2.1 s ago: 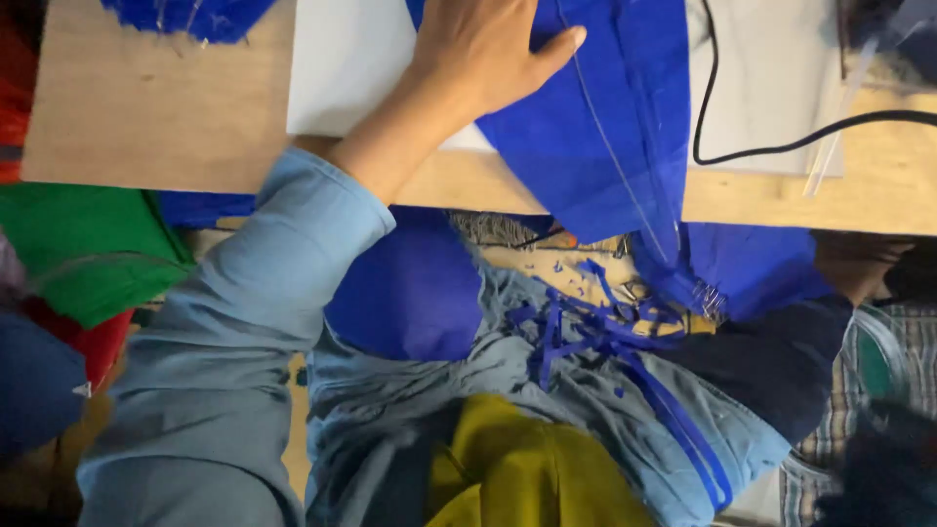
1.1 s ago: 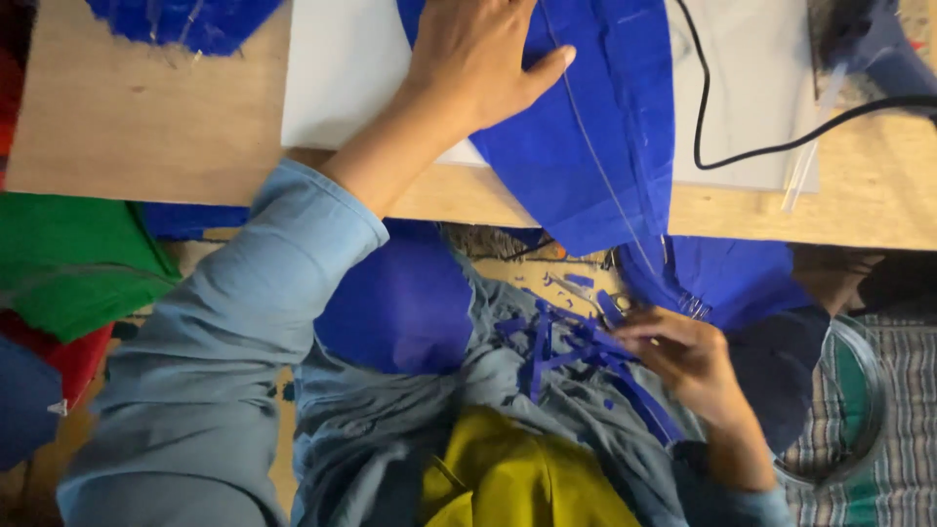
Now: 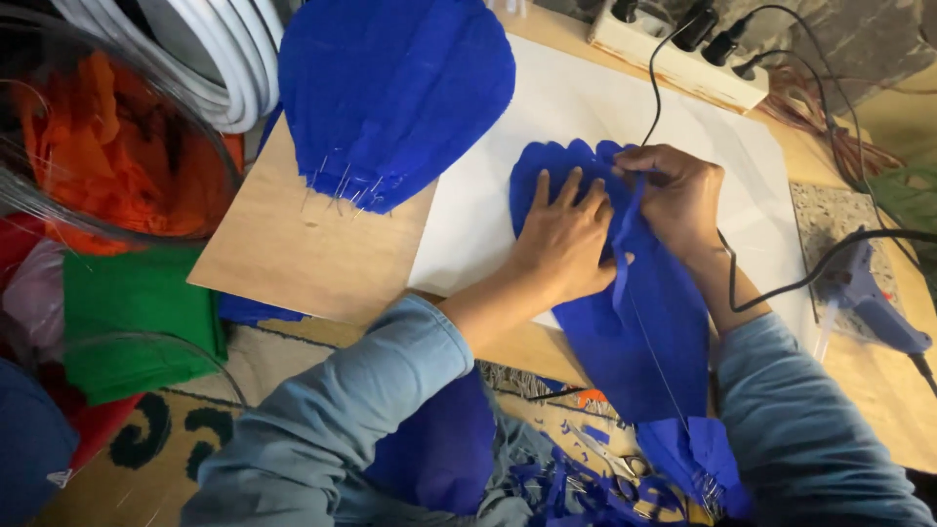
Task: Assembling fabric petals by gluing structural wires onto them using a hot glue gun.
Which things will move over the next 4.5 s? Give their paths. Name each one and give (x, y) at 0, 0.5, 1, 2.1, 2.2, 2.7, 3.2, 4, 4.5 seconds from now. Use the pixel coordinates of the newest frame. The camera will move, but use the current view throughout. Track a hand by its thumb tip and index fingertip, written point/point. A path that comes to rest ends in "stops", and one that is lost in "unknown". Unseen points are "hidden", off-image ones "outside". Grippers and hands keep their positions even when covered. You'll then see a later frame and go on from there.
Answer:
right hand: (617, 166)/(622, 167) (611, 179)/(611, 176) (611, 178)/(610, 175) (611, 193)/(606, 190) (613, 193)/(606, 189) (617, 190)/(612, 181) (660, 206)/(637, 137) (620, 208)/(614, 148) (628, 206)/(610, 139)

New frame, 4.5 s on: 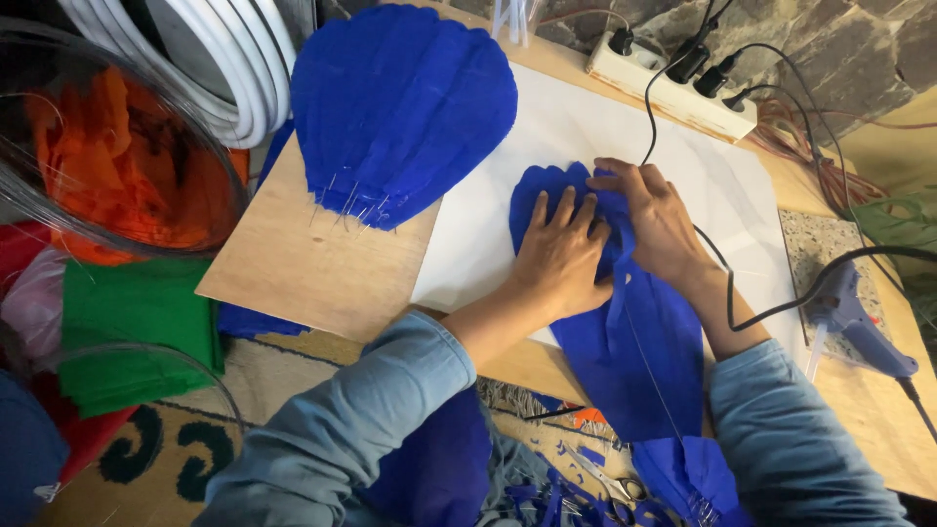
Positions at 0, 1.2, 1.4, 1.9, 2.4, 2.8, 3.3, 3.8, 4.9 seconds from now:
narrow blue fabric strip: (624, 256) (615, 276) (652, 284) (596, 269) (583, 250) (549, 134) stops
blue hot glue gun: (849, 313) (849, 313) (849, 313) (849, 313) (849, 313) (847, 314) (864, 356) (717, 284) (666, 212)
left hand: (608, 273)/(603, 223) (605, 281)/(602, 219) (621, 282)/(599, 214) (617, 276)/(605, 210) (593, 210)/(593, 201) (519, 129)/(512, 102) (612, 290)/(613, 249) (611, 299)/(612, 254) (605, 291)/(607, 256)
right hand: (621, 224)/(603, 160) (633, 257)/(616, 248) (645, 275)/(644, 267) (639, 349)/(630, 344) (860, 382)/(886, 351) (864, 356)/(886, 315) (877, 404)/(882, 361) (692, 311)/(704, 291) (636, 231)/(671, 259)

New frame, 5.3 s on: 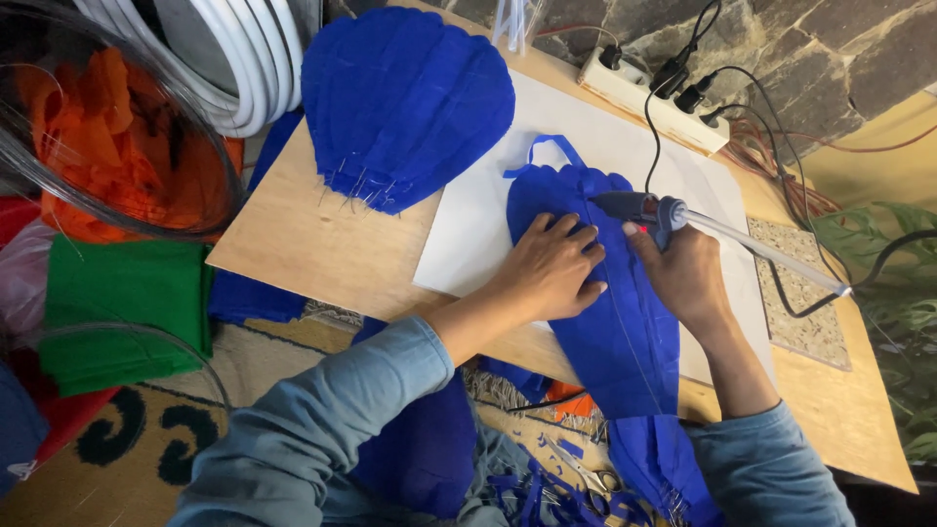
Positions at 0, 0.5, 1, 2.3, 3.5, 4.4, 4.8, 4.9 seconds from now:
blue hot glue gun: (651, 211) (650, 213) (667, 217) (655, 223) (660, 226) (671, 240) stops
left hand: (596, 283)/(597, 251) (596, 284)/(598, 252) (612, 331)/(610, 287) stops
right hand: (620, 227)/(654, 253) (622, 231)/(652, 250) (639, 227)/(652, 245) (621, 230)/(662, 270) (625, 230)/(665, 269) (635, 242)/(675, 288) stops

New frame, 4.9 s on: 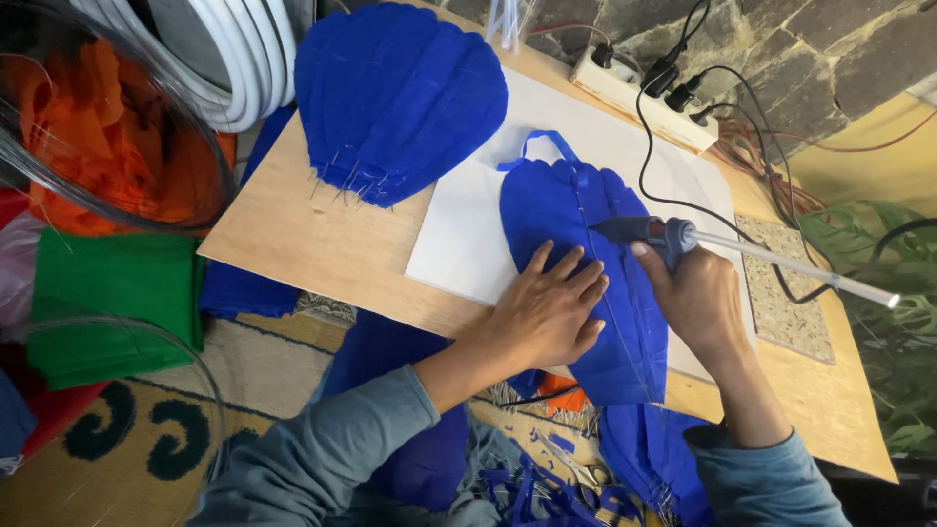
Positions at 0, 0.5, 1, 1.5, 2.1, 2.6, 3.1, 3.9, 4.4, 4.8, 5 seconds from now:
narrow blue fabric strip: (539, 133) (539, 133) (539, 133) (539, 133) (539, 133) (555, 137) (633, 245) (641, 272) (636, 280) (621, 278) (622, 277)
blue hot glue gun: (660, 233) (659, 234) (672, 248) (643, 244) (787, 298) (804, 311) stops
left hand: (600, 321)/(602, 280) (600, 321)/(602, 280) (600, 321)/(603, 280) (599, 330)/(603, 288) (571, 214)/(565, 204) (523, 154)/(526, 151) (614, 268)/(625, 253) (564, 201)/(588, 187) (566, 200)/(584, 197) (575, 193)/(569, 206) (582, 193)/(574, 203)
right hand: (627, 241)/(669, 282) (628, 246)/(670, 283) (645, 262)/(663, 250) (666, 278)/(672, 244) (799, 332)/(816, 299) (821, 399)/(829, 365) (635, 257)/(661, 189) (634, 255)/(638, 250) (626, 264)/(632, 263) (620, 268)/(622, 267) (626, 270)/(621, 271)

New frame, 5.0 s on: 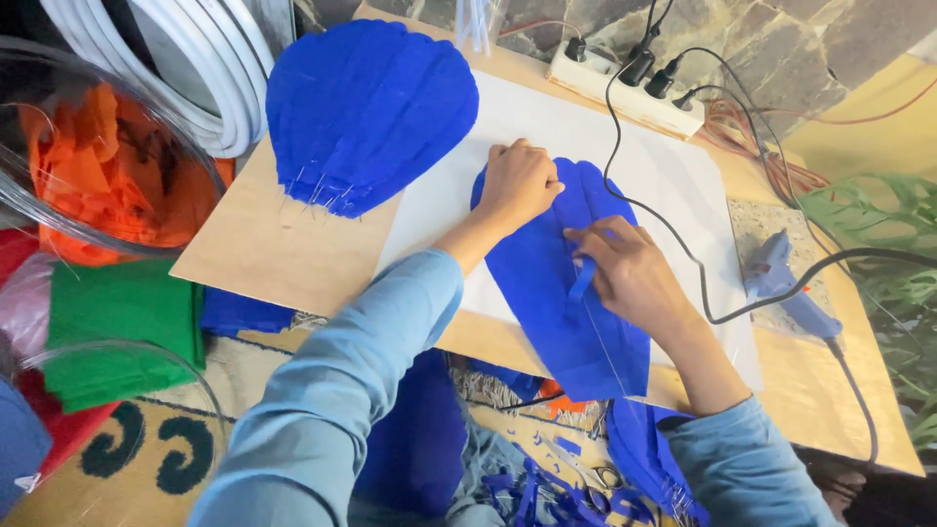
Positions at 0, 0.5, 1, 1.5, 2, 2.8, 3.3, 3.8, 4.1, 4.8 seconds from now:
narrow blue fabric strip: (589, 263) (589, 269) (589, 269) (589, 269) (568, 232) (506, 190) stops
blue hot glue gun: (779, 281) (779, 281) (779, 281) (779, 281) (779, 281) (764, 273) (783, 282) (688, 319) (636, 259) (632, 246)
left hand: (552, 184)/(544, 195) (566, 221)/(555, 185) (544, 199)/(561, 198) (553, 227)/(564, 217) (562, 245)/(577, 217) (529, 229)/(545, 207) (560, 299)/(570, 271) (556, 303)/(568, 273) stops
right hand: (587, 255)/(581, 257) (594, 258)/(584, 263) (587, 261)/(585, 263) (590, 266)/(582, 260) (590, 239)/(583, 242) (774, 312)/(789, 278) (783, 319)/(806, 281) (673, 337)/(681, 312) (612, 284)/(644, 290) (613, 271)/(654, 287)

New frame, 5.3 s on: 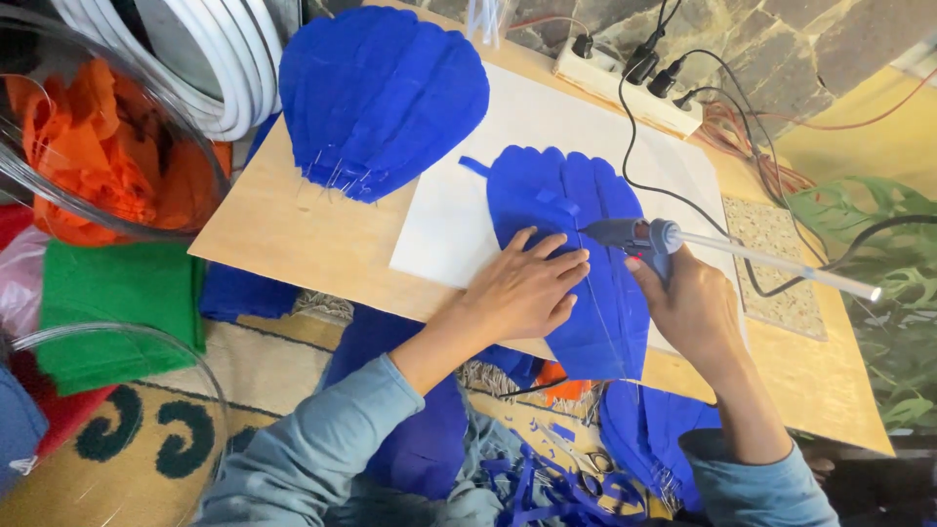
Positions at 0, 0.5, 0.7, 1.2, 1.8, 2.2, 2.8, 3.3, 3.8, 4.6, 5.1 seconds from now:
blue fabric petal with wire: (581, 252) (581, 252) (581, 252) (582, 248) (579, 238) (579, 235) (580, 235) stops
blue hot glue gun: (647, 237) (647, 238) (652, 237) (662, 235) (660, 244) (654, 242) (654, 241) (655, 242) (670, 247) (662, 257) (659, 254)
left hand: (569, 294)/(585, 266) (569, 294)/(584, 268) (570, 295)/(584, 268) (573, 296)/(587, 271) (578, 309)/(589, 273) (579, 303)/(590, 269) (580, 301)/(591, 270) (579, 301)/(590, 271) (587, 322)/(593, 289) stops
right hand: (623, 261)/(662, 272) (626, 261)/(663, 270) (626, 260)/(664, 270) (636, 256)/(650, 282) (639, 261)/(670, 285) (631, 261)/(668, 281) (627, 259)/(667, 276) (628, 262)/(668, 281) (655, 264)/(662, 290) (641, 273)/(674, 298) (635, 273)/(673, 294)

